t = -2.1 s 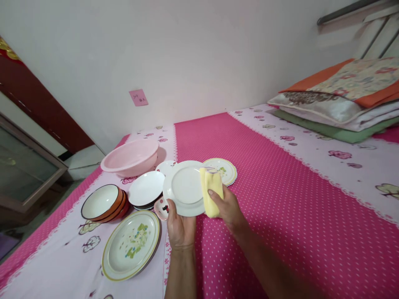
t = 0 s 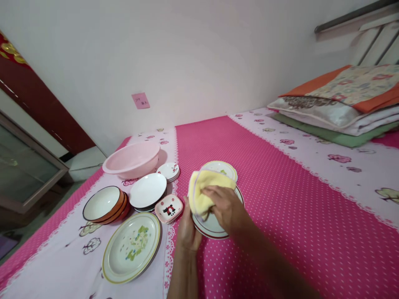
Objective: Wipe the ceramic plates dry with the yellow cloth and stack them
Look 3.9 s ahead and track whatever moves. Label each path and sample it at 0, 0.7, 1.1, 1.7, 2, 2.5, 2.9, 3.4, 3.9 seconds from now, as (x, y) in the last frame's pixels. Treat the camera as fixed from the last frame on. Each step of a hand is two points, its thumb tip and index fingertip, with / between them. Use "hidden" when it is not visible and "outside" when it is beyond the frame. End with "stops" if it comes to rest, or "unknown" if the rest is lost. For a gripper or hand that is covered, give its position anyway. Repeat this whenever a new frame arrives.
yellow cloth: (206, 189) (243, 199) (252, 184) (270, 169) (293, 165) (296, 163) (295, 163) (295, 162) (291, 162)
red-rimmed white plate: (216, 212) (225, 222) (228, 190) (216, 187) (214, 187) (218, 173) (217, 172) (217, 171) (226, 169)
left hand: (191, 194)/(202, 187) (196, 197)/(206, 194) (208, 202)/(205, 201) (204, 201)/(199, 199) (202, 197)/(197, 198) (202, 176)/(203, 176) (205, 175)/(204, 177) (205, 175)/(201, 177) (228, 186)/(226, 179)
right hand: (216, 204)/(201, 195) (230, 200)/(230, 196) (240, 179)/(242, 180) (277, 163)/(277, 161) (314, 158)/(307, 155) (318, 157)/(309, 153) (318, 156)/(308, 152) (318, 155)/(306, 152) (314, 155)/(302, 152)

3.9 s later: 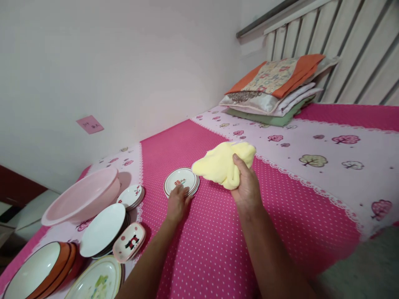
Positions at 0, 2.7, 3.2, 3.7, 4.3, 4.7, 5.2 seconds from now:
yellow cloth: (223, 163) (216, 166) (213, 168) (215, 169) (163, 190) (136, 252) (162, 209)
red-rimmed white plate: (181, 182) (126, 211) stops
yellow-rimmed floral plate: (95, 283) hidden hidden (148, 217) (156, 233) (150, 241) (155, 233)
right hand: (233, 154)/(231, 150) (226, 155)/(225, 151) (227, 156)/(221, 150) (230, 159)/(223, 153) (163, 200)/(162, 189) (140, 276)/(134, 259) (164, 221)/(158, 215)

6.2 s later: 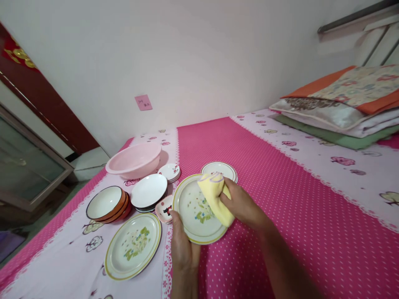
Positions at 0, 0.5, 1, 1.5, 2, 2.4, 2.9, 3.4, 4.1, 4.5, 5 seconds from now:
yellow cloth: (215, 197) (215, 199) (212, 221) (202, 202) (217, 203) (209, 200) (197, 206) (193, 202) (201, 202) (207, 196) (203, 204)
yellow-rimmed floral plate: (201, 208) (211, 221) (216, 254) (179, 206) (197, 216) (189, 215) (178, 196) (181, 207) (192, 200) (201, 203) (189, 200)
left hand: (175, 208)/(183, 195) (186, 204)/(197, 196) (198, 218)/(205, 214) (157, 211)/(162, 201) (175, 208)/(175, 199) (165, 208)/(164, 199) (160, 208)/(156, 201) (164, 206)/(169, 194) (187, 219)/(179, 196) (197, 223)/(189, 198) (182, 217)/(175, 201)
right hand: (220, 191)/(214, 179) (219, 192)/(214, 181) (202, 223)/(204, 205) (197, 194)/(196, 190) (210, 198)/(207, 190) (205, 195)/(202, 188) (193, 201)/(193, 195) (199, 211)/(183, 203) (199, 211)/(194, 207) (206, 196)/(200, 187) (207, 208)/(197, 204)

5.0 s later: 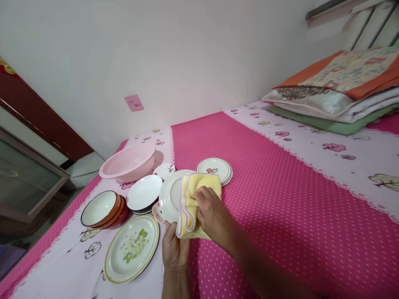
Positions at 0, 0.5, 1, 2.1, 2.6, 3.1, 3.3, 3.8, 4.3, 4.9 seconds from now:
yellow cloth: (197, 202) (190, 205) (203, 193) (211, 215) (208, 217) (289, 159) (288, 157) (281, 158) (273, 159) (271, 158)
yellow-rimmed floral plate: (185, 199) (208, 200) (190, 197) (199, 187) (193, 189) (182, 189) (200, 183) (211, 170) stops
left hand: (177, 216)/(170, 202) (191, 222)/(186, 209) (193, 221)/(183, 202) (172, 206)/(170, 206) (188, 207)/(184, 206) (178, 205)/(172, 202) (194, 196)/(189, 195) (200, 172)/(201, 174) (200, 172)/(198, 173) (214, 205)/(214, 200)
right hand: (201, 206)/(191, 203) (192, 209)/(181, 211) (210, 188)/(208, 181) (212, 181)/(208, 178) (200, 188)/(197, 182) (291, 158)/(294, 154) (293, 155)/(294, 151) (289, 154)/(289, 150) (280, 154)/(279, 150) (279, 155)/(279, 152)

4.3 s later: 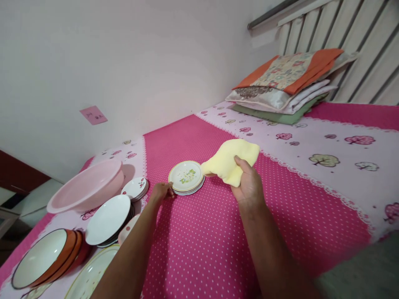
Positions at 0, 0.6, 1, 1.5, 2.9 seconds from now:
yellow cloth: (231, 160) (229, 160) (202, 172) (181, 196) outside
left hand: (174, 182)/(173, 183) (186, 217)/(187, 212) (170, 260)/(172, 264) (167, 254)/(170, 260) (171, 252)/(167, 249)
right hand: (234, 156)/(236, 151) (233, 157)/(236, 153) (203, 171)/(204, 164) (177, 190)/(179, 181) outside

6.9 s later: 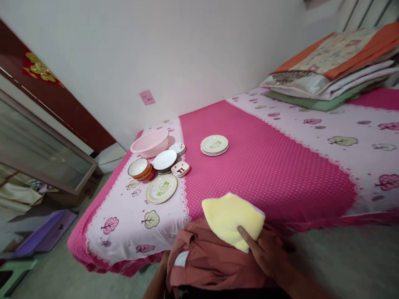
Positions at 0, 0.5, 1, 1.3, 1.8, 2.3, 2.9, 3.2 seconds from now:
yellow cloth: (233, 219) (244, 224) (295, 203) (289, 203) (268, 198) (271, 182) (206, 180) (202, 178)
yellow-rimmed floral plate: (161, 188) (161, 188) (161, 188) (161, 188) (161, 190) (186, 194) (201, 185) (213, 191)
right hand: (246, 234)/(237, 228) (258, 232)/(255, 227) (293, 200)/(291, 197) (292, 199)/(288, 203) (269, 192)/(268, 194) (269, 175)/(268, 177) (210, 203)/(197, 192) (202, 203)/(187, 183)

